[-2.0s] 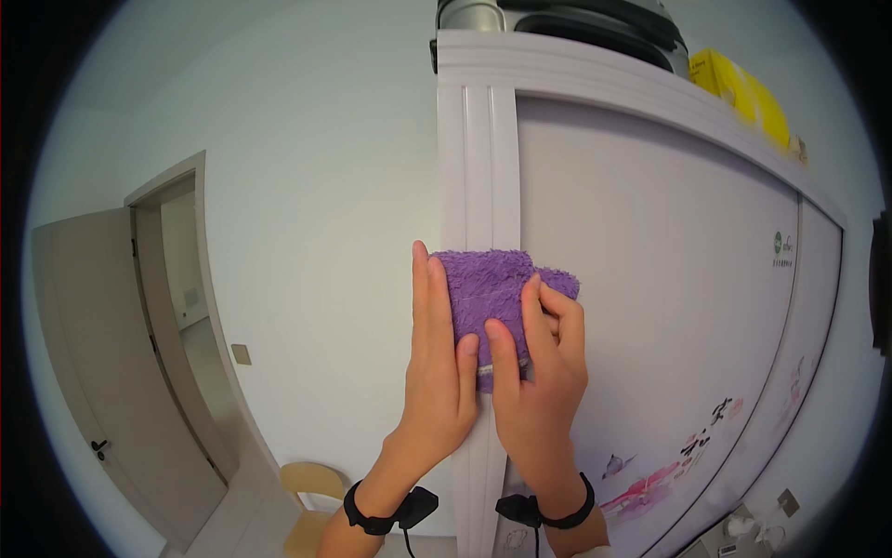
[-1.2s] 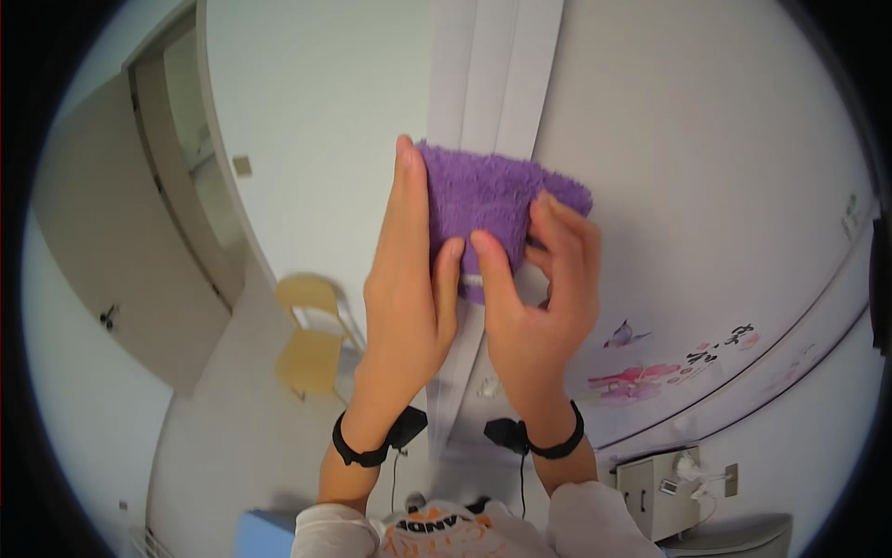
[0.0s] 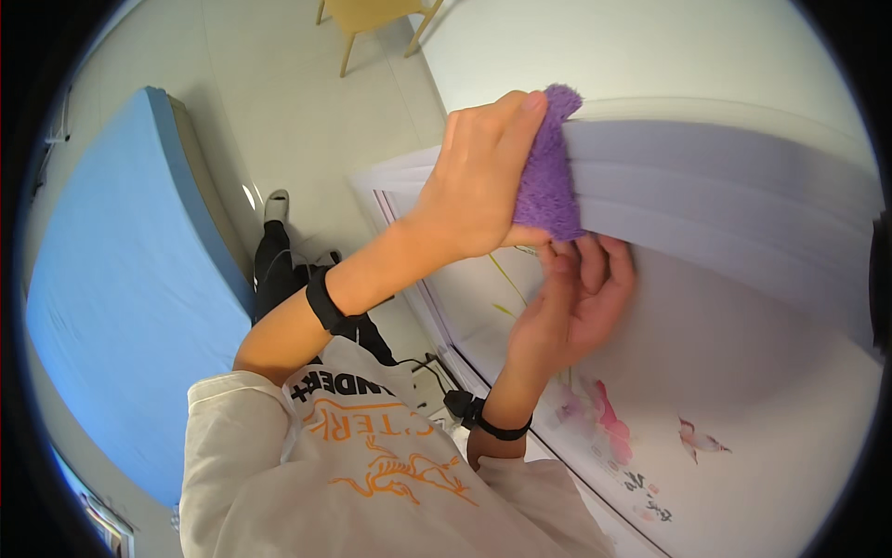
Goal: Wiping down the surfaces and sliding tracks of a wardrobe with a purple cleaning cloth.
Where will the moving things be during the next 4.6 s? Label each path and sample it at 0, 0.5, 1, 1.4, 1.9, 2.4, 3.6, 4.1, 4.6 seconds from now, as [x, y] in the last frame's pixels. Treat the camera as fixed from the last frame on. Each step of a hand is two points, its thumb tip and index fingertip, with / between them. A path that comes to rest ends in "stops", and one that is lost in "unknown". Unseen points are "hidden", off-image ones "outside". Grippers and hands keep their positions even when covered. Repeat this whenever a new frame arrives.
purple cleaning cloth: [552, 174] [413, 159] [377, 170] [376, 176] [371, 176] [417, 255] [463, 396] [478, 496] [498, 488]
left hand: [557, 230]/[537, 95] [437, 175]/[396, 124] [386, 174]/[368, 146] [381, 189]/[364, 158] [360, 170]/[360, 166] [405, 243]/[398, 240] [488, 382]/[492, 400] [508, 460]/[495, 462] [511, 476]/[512, 475]
right hand: [572, 260]/[606, 229] [396, 299]/[391, 284] [360, 330]/[371, 341] [354, 326]/[370, 340] [349, 333]/[375, 340] [349, 329]/[357, 332] [488, 433]/[504, 432] [489, 511]/[491, 506] [498, 502]/[496, 498]

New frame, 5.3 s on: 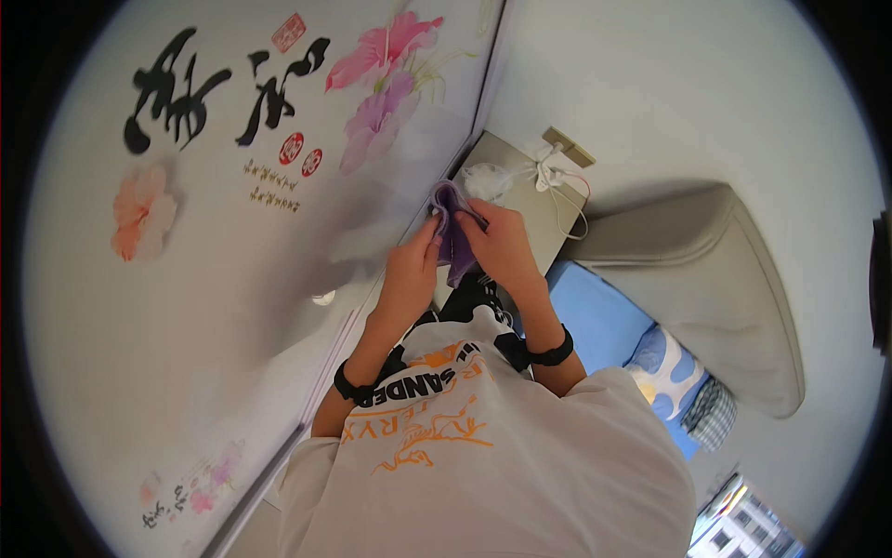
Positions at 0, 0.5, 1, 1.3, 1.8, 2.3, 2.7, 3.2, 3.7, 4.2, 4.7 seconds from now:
purple cleaning cloth: [454, 230] [442, 162] [446, 172] [450, 184] [459, 185] [476, 186] [478, 173] [480, 127] hidden hidden hidden
left hand: [435, 236]/[434, 212] [423, 175]/[440, 164] [412, 175]/[412, 159] [406, 163]/[404, 149] [404, 160]/[412, 158] [436, 163]/[433, 157] [461, 164]/[468, 151] [445, 146]/[438, 114] [176, 503]/[152, 503] [187, 522]/[191, 538] [180, 520]/[169, 502]
right hand: [464, 216]/[463, 210] [470, 198]/[450, 166] [487, 154]/[476, 128] [485, 176]/[459, 163] [488, 178]/[469, 159] [516, 197]/[484, 163] [494, 159]/[484, 129] [482, 109]/[477, 99] unknown

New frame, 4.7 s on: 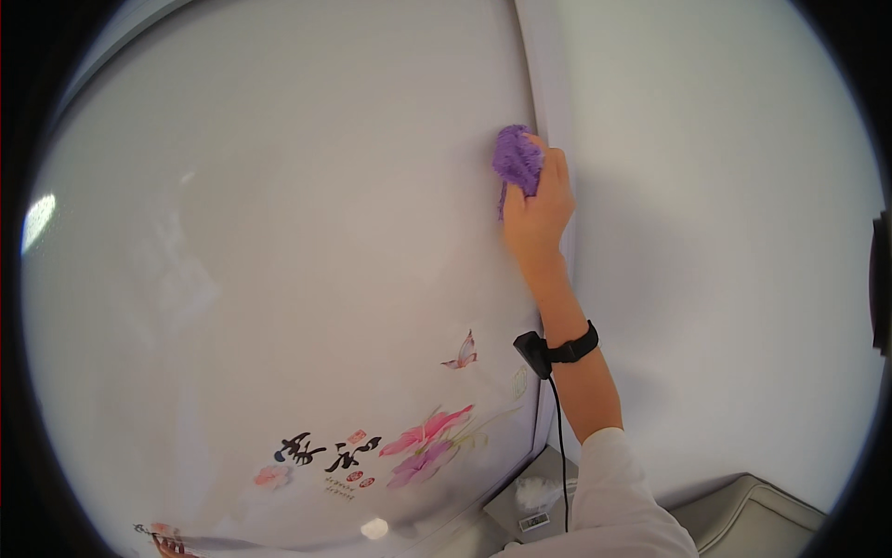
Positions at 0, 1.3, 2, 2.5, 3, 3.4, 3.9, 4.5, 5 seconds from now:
purple cleaning cloth: [517, 162] [108, 464] [173, 436] [482, 232] [538, 234] [383, 375] [135, 487] [230, 477] [516, 295]
left hand: [158, 543]/[156, 531] [196, 541]/[188, 526] [204, 525]/[174, 506] [184, 525]/[161, 511] [182, 526]/[158, 514] [197, 536]/[164, 515] [186, 540]/[167, 508] [189, 537]/[161, 512] [184, 526]/[158, 512]
right hand: [521, 180]/[527, 137] [120, 461]/[89, 450] [193, 435]/[162, 422] [495, 248]/[490, 205] [539, 253]/[544, 216] [378, 381]/[377, 364] [149, 489]/[123, 473] [245, 476]/[218, 466] [518, 308]/[520, 276]

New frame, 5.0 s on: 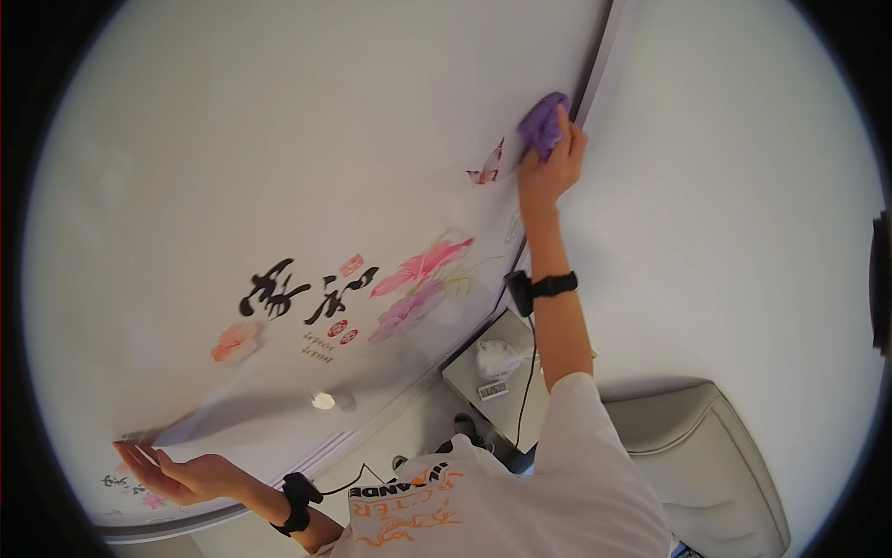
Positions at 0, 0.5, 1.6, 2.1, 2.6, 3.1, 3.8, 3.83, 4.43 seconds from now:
purple cleaning cloth: [544, 124] [553, 145] [240, 411] [487, 208] [540, 188] [296, 384] [349, 356] [366, 340] [528, 211]
left hand: [151, 452]/[120, 445] [150, 459]/[117, 449] [219, 446]/[194, 421] [204, 451]/[177, 436] [198, 450]/[173, 438] [215, 450]/[189, 430] [240, 448]/[222, 427] [237, 449]/[220, 429] [229, 454]/[214, 442]
right hand: [540, 139]/[555, 105] [546, 157]/[560, 131] [248, 404]/[231, 401] [485, 216]/[497, 190] [531, 197]/[545, 171] [301, 384]/[294, 368] [352, 363]/[341, 351] [370, 348]/[363, 332] [520, 224]/[535, 201]

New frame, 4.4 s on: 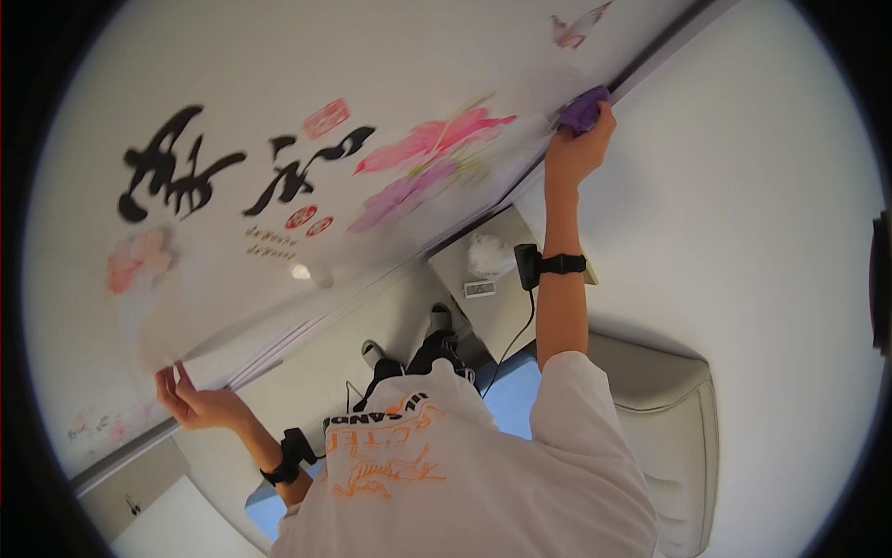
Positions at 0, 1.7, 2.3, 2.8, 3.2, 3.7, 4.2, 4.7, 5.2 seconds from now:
purple cleaning cloth: [584, 110] [560, 130] [571, 135] [295, 297] [270, 324] [494, 184] [534, 159] [319, 298] [321, 307]
left hand: [176, 378]/[160, 364] [228, 338]/[235, 342] [234, 339]/[237, 336] [241, 339]/[246, 329] [252, 348]/[252, 326] [250, 337]/[253, 333] [241, 341]/[241, 337] [246, 341]/[247, 331] [258, 335]/[258, 327]
right hand: [568, 122]/[596, 101] [555, 139]/[577, 118] [560, 147]/[581, 129] [310, 312]/[298, 291] [294, 328]/[272, 316] [492, 197]/[503, 172] [529, 171]/[545, 148] [327, 308]/[317, 288] [334, 305]/[324, 291]

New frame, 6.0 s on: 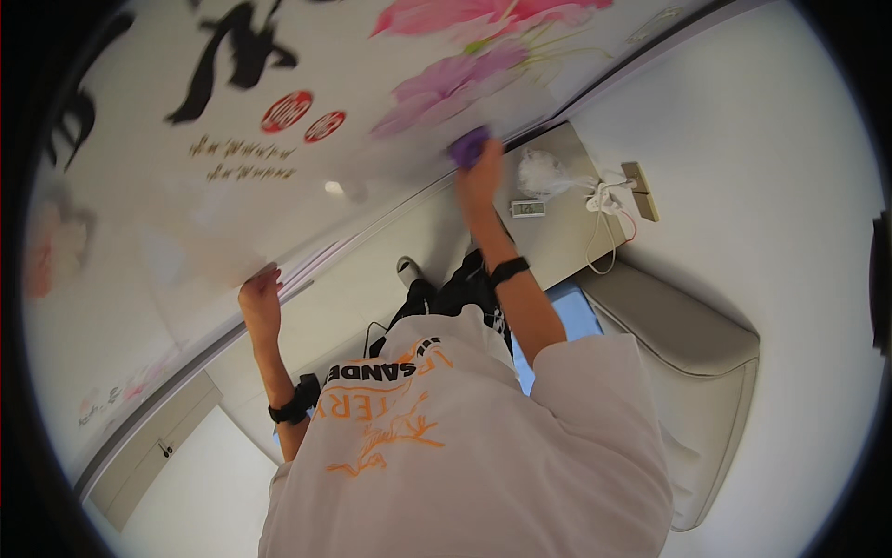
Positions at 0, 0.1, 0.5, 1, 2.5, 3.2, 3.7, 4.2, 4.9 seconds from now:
purple cleaning cloth: [468, 146] [395, 192] [320, 255] [545, 111] [566, 104] [339, 246] [562, 113] [362, 231] [544, 112]
left hand: [270, 271]/[272, 263] [272, 272]/[273, 263] [283, 261]/[287, 253] [282, 259]/[284, 254] [300, 258]/[302, 250] [304, 254]/[307, 247] [294, 259]/[300, 253] [308, 252]/[314, 242] [303, 259]/[306, 249]
right hand: [467, 159]/[479, 140] [402, 201]/[408, 182] [332, 262]/[333, 241] [538, 114]/[560, 111] [561, 109]/[575, 110] [345, 247]/[348, 232] [558, 114]/[570, 116] [367, 223]/[365, 219] [538, 118]/[555, 112]

